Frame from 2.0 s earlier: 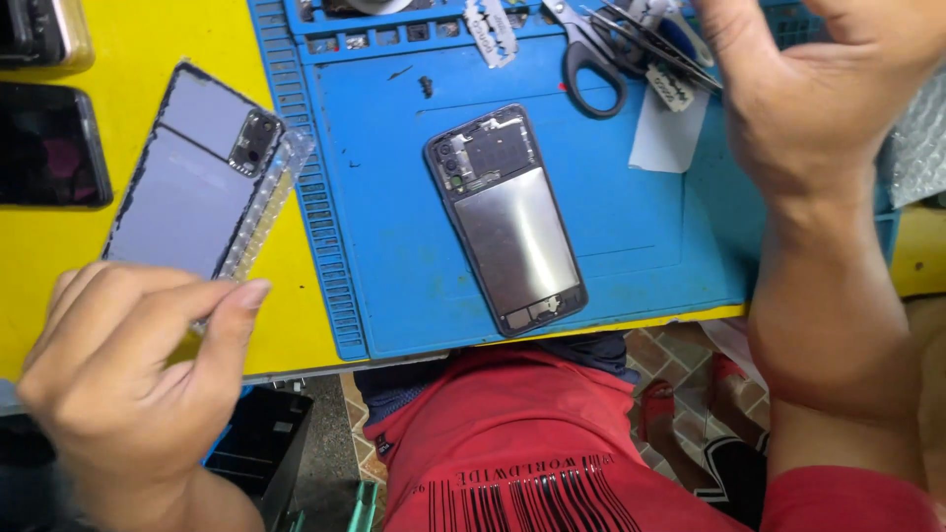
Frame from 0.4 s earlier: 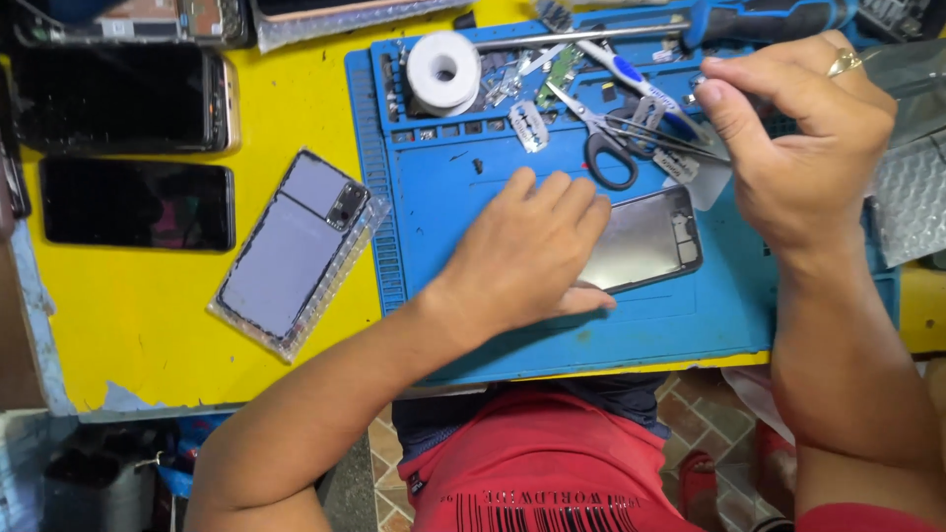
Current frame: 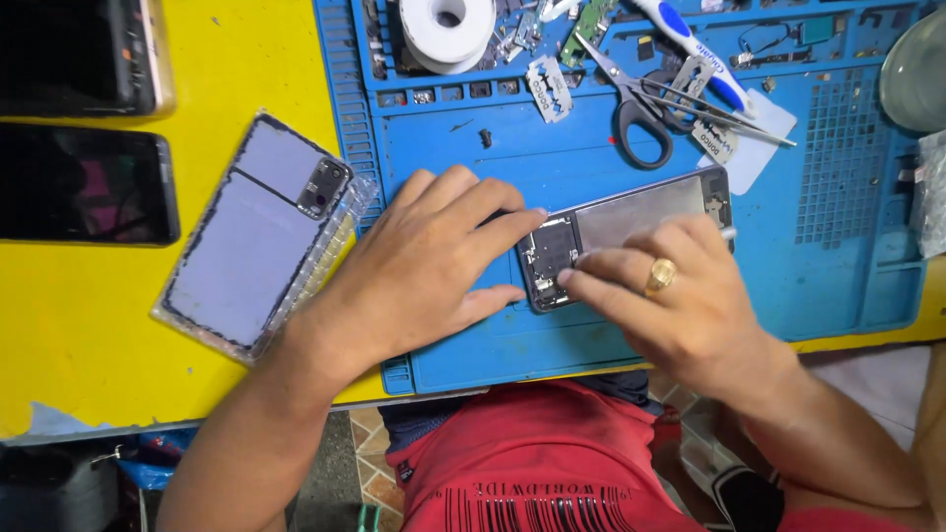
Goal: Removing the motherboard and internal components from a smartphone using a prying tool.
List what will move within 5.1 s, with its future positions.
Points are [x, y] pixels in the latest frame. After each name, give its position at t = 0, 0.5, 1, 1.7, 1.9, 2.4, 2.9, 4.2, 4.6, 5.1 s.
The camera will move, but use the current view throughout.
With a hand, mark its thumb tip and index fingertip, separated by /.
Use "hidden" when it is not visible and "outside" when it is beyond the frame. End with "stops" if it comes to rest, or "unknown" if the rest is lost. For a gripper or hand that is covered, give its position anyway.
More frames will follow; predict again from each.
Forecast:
left hand: [516, 300]/[540, 221] [533, 312]/[529, 226] [535, 314]/[530, 226] [533, 314]/[530, 227] [535, 316]/[531, 228] [537, 312]/[530, 228] [535, 314]/[531, 228] [528, 254]/[536, 259] [547, 270]/[522, 293] [513, 235]/[494, 273]
right hand: [596, 294]/[566, 271] [569, 272]/[563, 256] [568, 271]/[564, 256] [566, 273]/[562, 258] [565, 278]/[565, 261] [564, 281]/[561, 265] [566, 280]/[562, 260] [587, 275]/[585, 262] stops

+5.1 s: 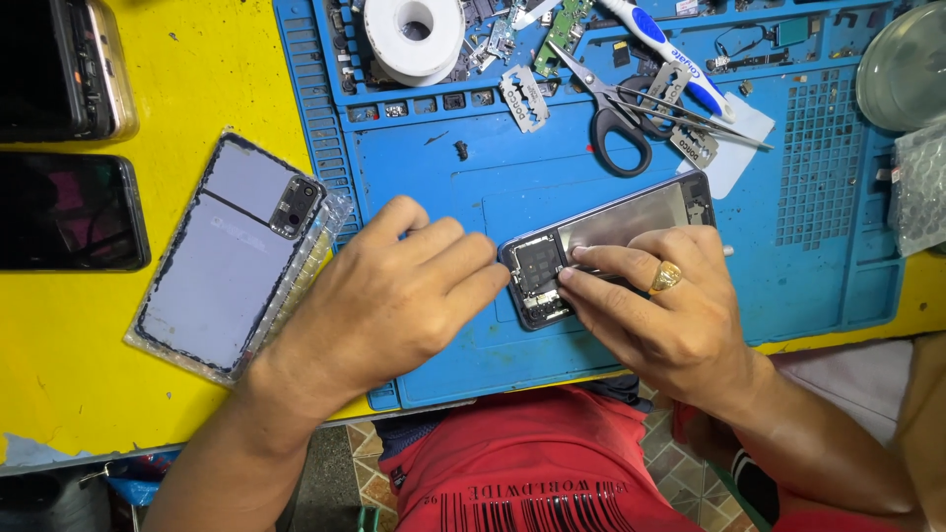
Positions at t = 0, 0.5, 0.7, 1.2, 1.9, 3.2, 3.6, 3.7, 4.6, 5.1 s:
opened smartphone: [609, 248] [613, 251] [616, 254] [615, 253] [620, 250] [625, 251] [626, 261] [629, 248] [388, 96] [407, 105]
silver-handled prying tool: [645, 269] [635, 261] [636, 261] [635, 265] [629, 273] [748, 149] [770, 105] [774, 107] [807, 130] [807, 130]
metal tweezers: [695, 118] [695, 118] [695, 118] [695, 118] [695, 118] [695, 118] [786, 66] [817, 48] [539, 260] [543, 262]
left hand: [490, 252]/[472, 289] [528, 293]/[502, 315] [517, 297]/[513, 297] [484, 340]/[467, 342] [510, 285]/[502, 311] [609, 288]/[597, 216] [619, 309]/[589, 270] [614, 294]/[591, 258] [258, 157]/[526, 98] [283, 188]/[543, 114]
right hand: [566, 290]/[564, 276] [567, 278]/[564, 263] [566, 277]/[567, 263] [561, 283]/[563, 272] [553, 282]/[553, 272] [709, 114]/[707, 98] [744, 100]/[720, 63] [818, 74]/[816, 9] [576, 263]/[551, 244] [580, 261]/[558, 250]

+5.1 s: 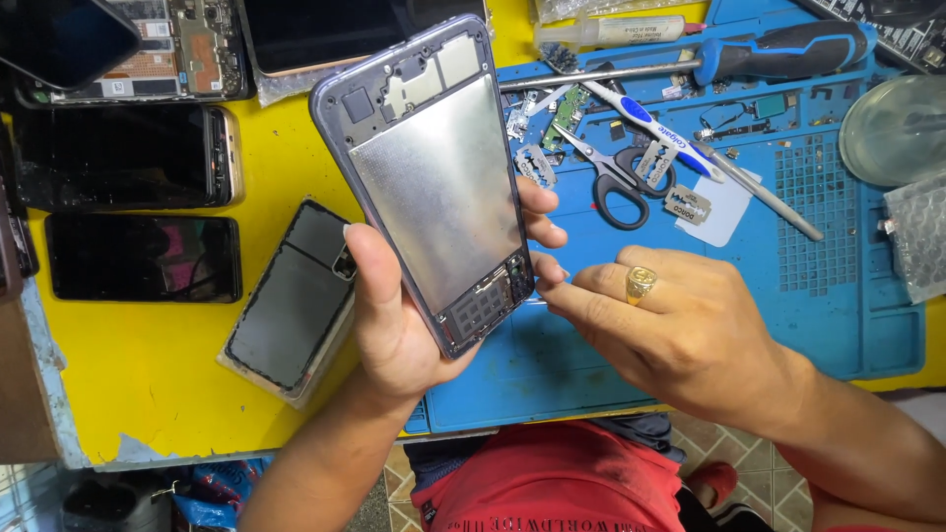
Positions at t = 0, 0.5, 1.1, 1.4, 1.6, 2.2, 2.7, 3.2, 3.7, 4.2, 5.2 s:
opened smartphone: [430, 189] [425, 190] [400, 188] [390, 188] [390, 188] [392, 182] [393, 182] [392, 179] [392, 182] [395, 182] [402, 185]
left hand: [348, 245]/[530, 190] [344, 242]/[516, 185] [306, 235]/[503, 180] [304, 258]/[494, 179] [302, 251]/[494, 177] [302, 237]/[487, 175] [300, 233]/[496, 179] [303, 231]/[498, 177] [303, 237]/[503, 179] [308, 236]/[489, 172] [318, 214]/[492, 169]
right hand: [571, 300]/[551, 291] [567, 304]/[545, 292] [561, 298]/[537, 290] [541, 327]/[549, 301] [552, 305]/[528, 297] [534, 327]/[547, 303] [539, 321]/[538, 306] [543, 301]/[530, 310] [546, 296]/[522, 307] [547, 292]/[528, 306] [531, 333]/[546, 313]

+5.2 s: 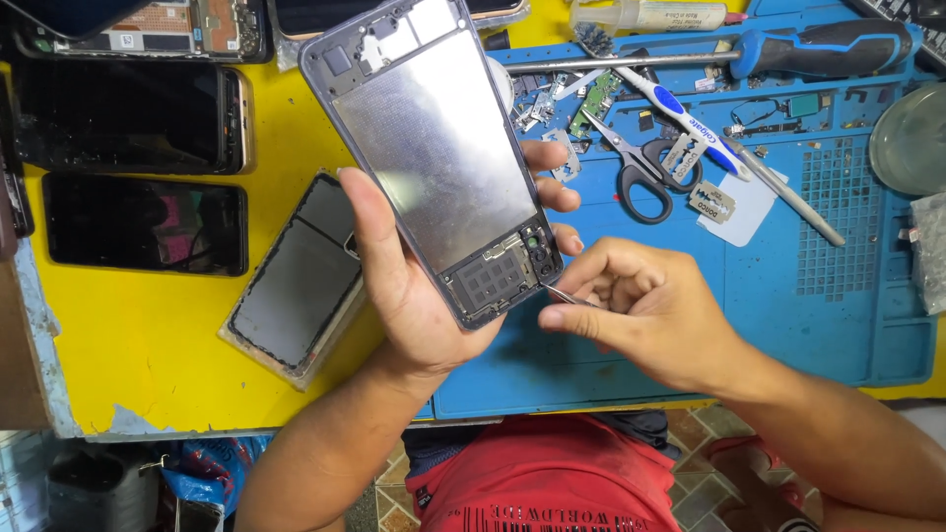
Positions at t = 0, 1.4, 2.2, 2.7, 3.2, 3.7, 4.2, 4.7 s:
opened smartphone: [433, 160] [436, 157] [538, 226] [550, 277] [541, 332] stops
metal tweezers: [569, 297] [548, 286] hidden hidden hidden hidden hidden [671, 256]
left hand: [343, 185]/[528, 149] [349, 193]/[529, 147] [402, 201]/[621, 213] [563, 275]/[566, 281] [576, 318]/[548, 292] [595, 273]/[561, 266] [540, 290]/[519, 272] [395, 274]/[349, 216]
right hand: [548, 322]/[565, 303] [562, 300]/[552, 291] [677, 256]/[659, 251] [711, 191]/[662, 161] [682, 208]/[668, 214] [672, 192]/[663, 197] [682, 159]/[694, 177] [546, 387]/[524, 280]

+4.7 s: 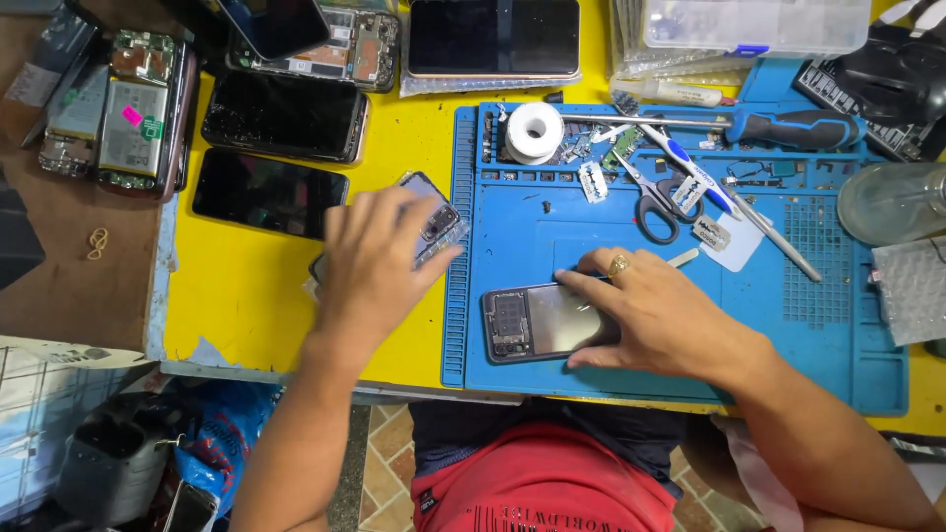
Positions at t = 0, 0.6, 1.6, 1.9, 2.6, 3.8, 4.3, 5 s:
opened smartphone: [565, 319] [571, 317] [571, 317] [570, 318] [558, 222] [596, 217] stops
lavender phone back cover: [399, 239] [399, 239] [399, 239] [399, 239] [399, 239] [499, 248] [532, 146] [445, 170]
metal tweezers: [680, 260] [677, 255] [652, 278] [689, 255] hidden hidden [672, 240] [562, 259]
left hand: [459, 253]/[436, 200] [498, 204]/[490, 211] [479, 213]/[479, 230] [432, 415]/[411, 431] [388, 409]/[390, 433] [532, 214]/[542, 199] [565, 202]/[551, 66] [437, 175]/[495, 94]
right hand: [568, 366]/[559, 273] [636, 242]/[633, 227] [602, 289]/[612, 255] [581, 375]/[565, 275] [563, 274]/[571, 186] [608, 222]/[616, 172] [649, 189]/[654, 201] [577, 272]/[571, 244]

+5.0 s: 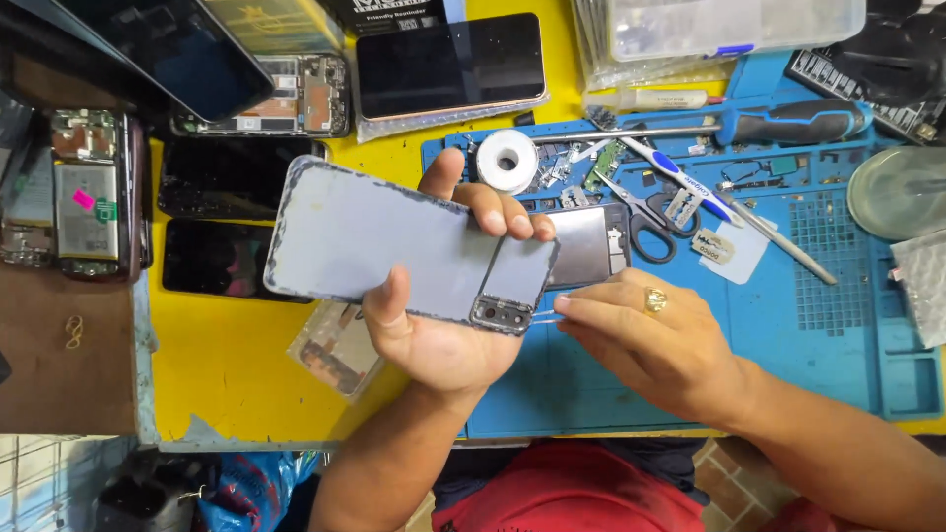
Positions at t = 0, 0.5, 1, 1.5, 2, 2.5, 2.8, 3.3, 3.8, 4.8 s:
lavender phone back cover: [409, 247] [414, 253] [424, 250] [451, 200] [480, 197] [466, 206] [464, 206] [465, 214] [472, 217] [472, 176]
metal tweezers: [553, 316] [547, 328] [551, 334] [563, 312] [622, 254] [612, 251] [610, 253] [609, 252] [604, 254] [635, 250]
left hand: [395, 270]/[451, 164] [390, 275]/[454, 173] [398, 261]/[463, 166] [518, 244]/[511, 144] [589, 251]/[586, 240] [582, 248]/[575, 237] [583, 243]/[578, 253] [581, 252]/[569, 234] [589, 247]/[573, 228] [576, 252]/[582, 265]
right hand: [571, 325]/[560, 303] [563, 339]/[552, 318] [559, 347]/[559, 329] [567, 321]/[569, 304] [639, 254]/[629, 242] [631, 262]/[616, 245] [617, 264]/[621, 250] [625, 251]/[613, 250] [624, 255]/[606, 255] [636, 253]/[636, 245]

